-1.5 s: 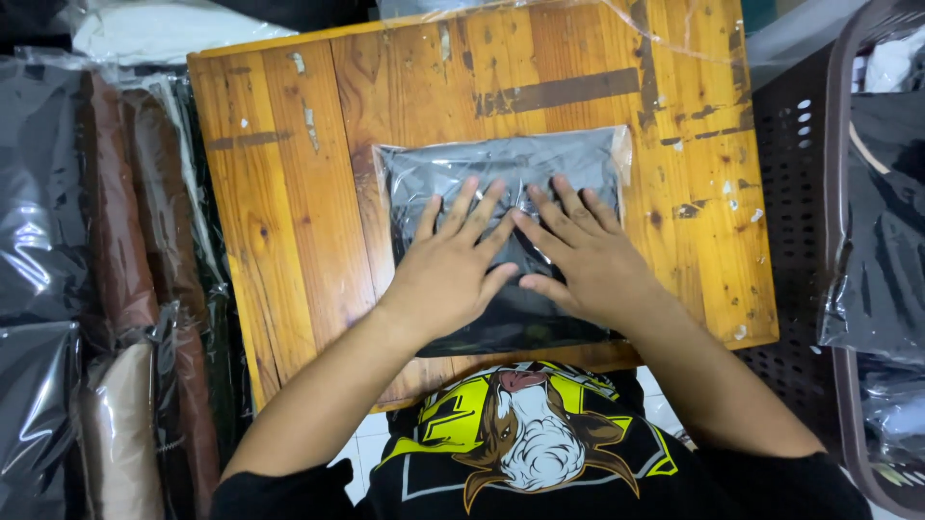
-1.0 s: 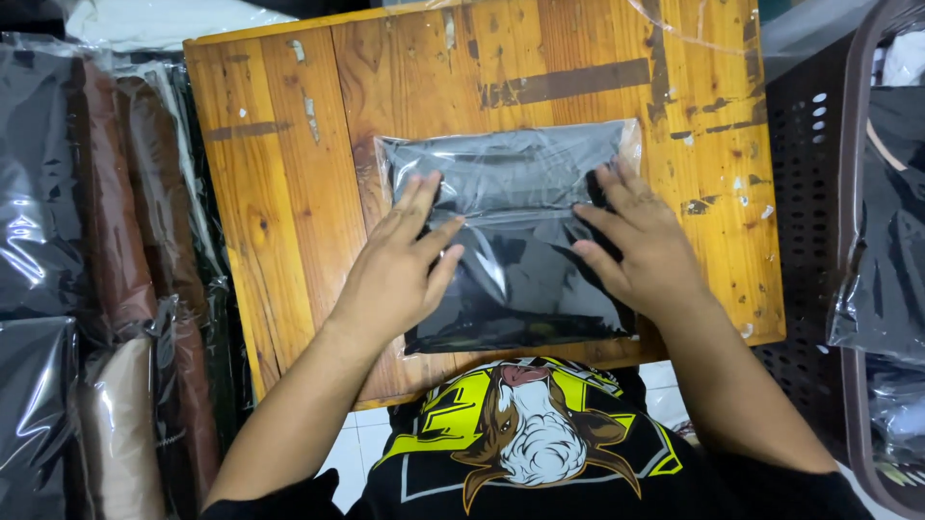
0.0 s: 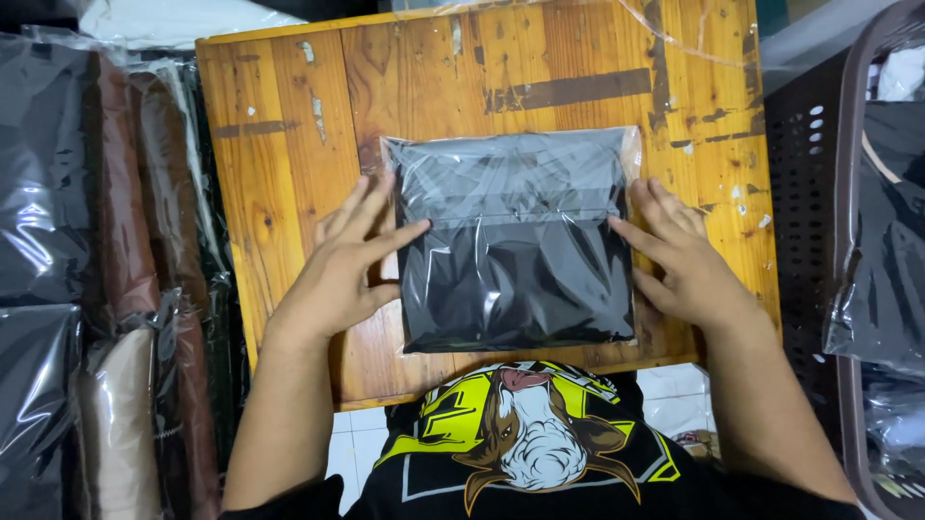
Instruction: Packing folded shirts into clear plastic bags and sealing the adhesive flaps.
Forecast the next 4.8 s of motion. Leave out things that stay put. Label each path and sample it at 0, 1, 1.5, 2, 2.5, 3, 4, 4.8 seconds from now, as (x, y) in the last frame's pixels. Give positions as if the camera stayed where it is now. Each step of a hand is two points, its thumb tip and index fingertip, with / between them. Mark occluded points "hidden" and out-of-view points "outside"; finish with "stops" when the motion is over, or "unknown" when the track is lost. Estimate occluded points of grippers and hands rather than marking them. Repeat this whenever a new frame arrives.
black folded shirt in clear plastic bag: (515, 240) (511, 195) (506, 196) (504, 195) (505, 198) (503, 195) (512, 211) (514, 219)
left hand: (397, 297)/(427, 231) (391, 182)/(401, 206) (511, 163)/(499, 100) (506, 165)/(498, 113) (503, 166)/(499, 115) (504, 169)/(496, 116) (523, 135)/(511, 79) (511, 128)/(513, 79)
right hand: (632, 267)/(607, 223) (627, 161)/(619, 190) (494, 203)/(500, 127) (481, 237)/(498, 138) (483, 249)/(500, 144) (485, 246)/(495, 142) (507, 146)/(547, 76) (494, 251)/(530, 127)

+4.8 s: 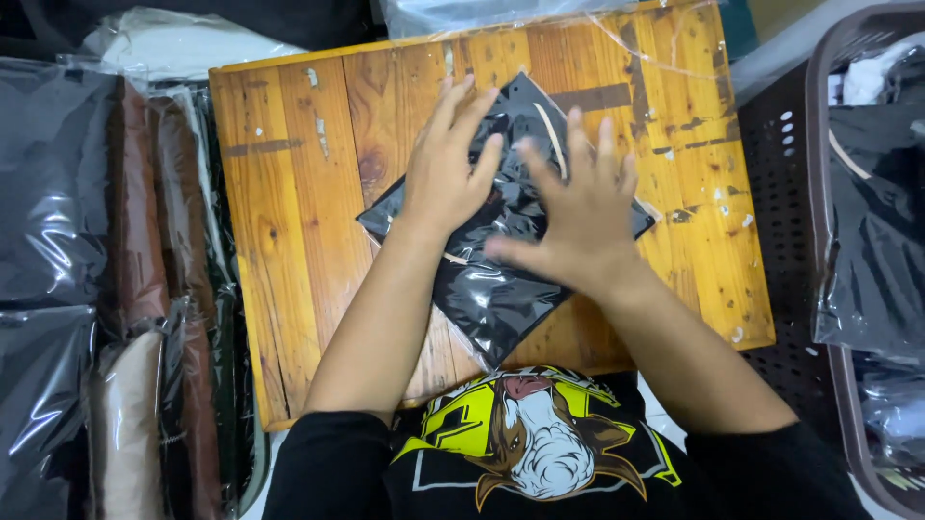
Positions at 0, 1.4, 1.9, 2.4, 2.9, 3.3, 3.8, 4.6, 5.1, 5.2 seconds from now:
black folded shirt in clear plastic bag: (504, 220) (499, 211) (531, 197) (369, 167) (13, 177) (20, 390) (21, 377) (58, 389) (4, 383) (4, 383)
left hand: (498, 135)/(498, 91) (415, 208)/(377, 164) (465, 313)/(450, 266) (251, 436)/(185, 400) outside outside outside outside outside outside
right hand: (487, 250)/(515, 133) (580, 198)/(604, 143) (590, 173)/(605, 170) (461, 107)/(455, 54) outside outside outside outside outside outside

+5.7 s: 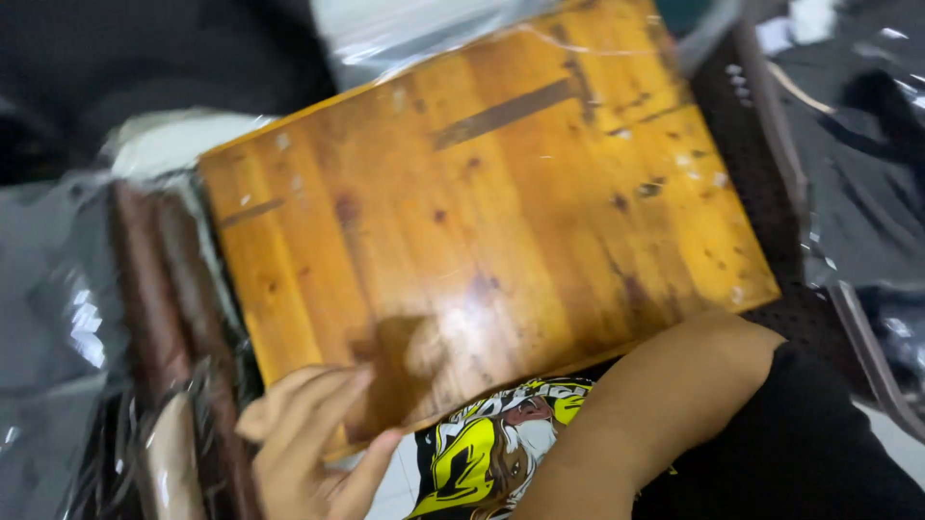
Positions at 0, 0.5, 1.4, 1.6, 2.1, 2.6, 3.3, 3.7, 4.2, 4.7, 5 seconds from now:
black folded shirt in clear plastic bag: hidden outside outside outside (582, 175) (505, 151) (476, 172) (485, 173) (482, 185) (479, 199) (479, 197)
left hand: (398, 434)/(365, 381) (587, 284)/(602, 249) (575, 250)/(585, 233) (565, 240)/(576, 222) (509, 200)/(509, 166) (425, 178)/(439, 140) (339, 150)/(386, 131) (359, 154)/(389, 143) (366, 166)/(408, 127) (368, 173)/(409, 131) (371, 154)/(413, 119)

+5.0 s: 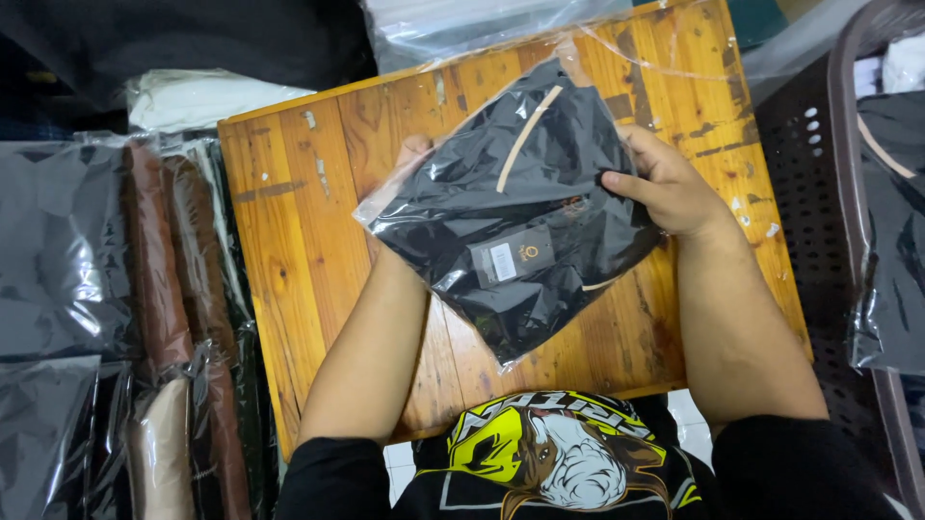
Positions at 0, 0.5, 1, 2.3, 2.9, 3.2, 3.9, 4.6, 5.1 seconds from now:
black folded shirt in clear plastic bag: (513, 212) (516, 210) (522, 203) (522, 212) (513, 207) (513, 198) (515, 204) (514, 204) (502, 151)
left hand: (403, 146)/(452, 112) (404, 147)/(454, 123) (413, 143)/(463, 133) (408, 236)/(398, 217) (508, 182)/(480, 120) (526, 180)/(496, 116) (510, 170)/(485, 120) (423, 225)/(411, 210) (404, 217)/(381, 202)
right hand: (602, 175)/(592, 135) (616, 163)/(592, 138) (633, 153)/(591, 145) (587, 194)/(640, 121) (520, 194)/(545, 110) (508, 210)/(529, 129) (519, 201)/(542, 121) (591, 170)/(613, 152) (618, 143)/(638, 105)

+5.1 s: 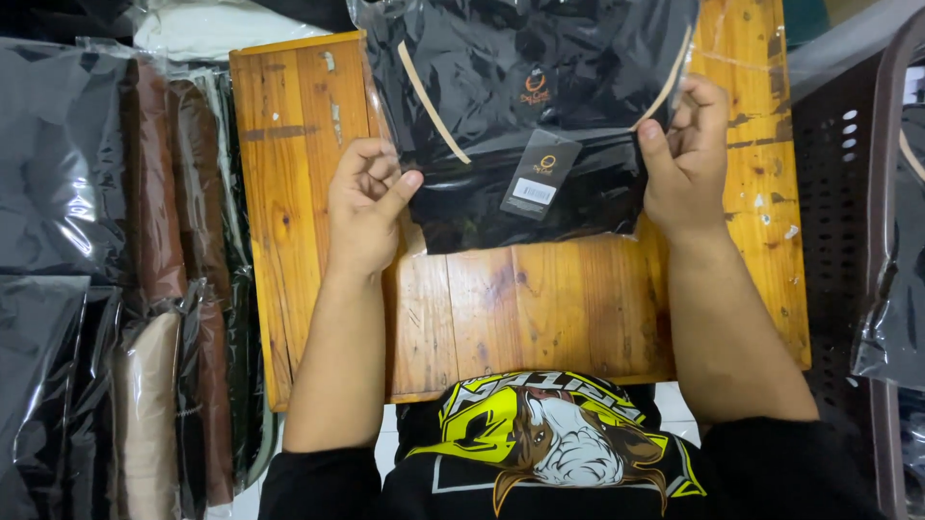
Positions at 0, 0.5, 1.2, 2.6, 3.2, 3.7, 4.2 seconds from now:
black folded shirt in clear plastic bag: (528, 118) (531, 116) (547, 164) (501, 173) (335, 119) outside outside
left hand: (418, 176)/(395, 158) (415, 179)/(389, 159) (450, 195)/(428, 179) (413, 197)/(405, 188) (268, 255)/(176, 193) outside outside
right hand: (648, 123)/(675, 86) (659, 125)/(687, 88) (641, 118)/(630, 111) (601, 194)/(619, 147) (493, 104)/(468, 19) outside outside

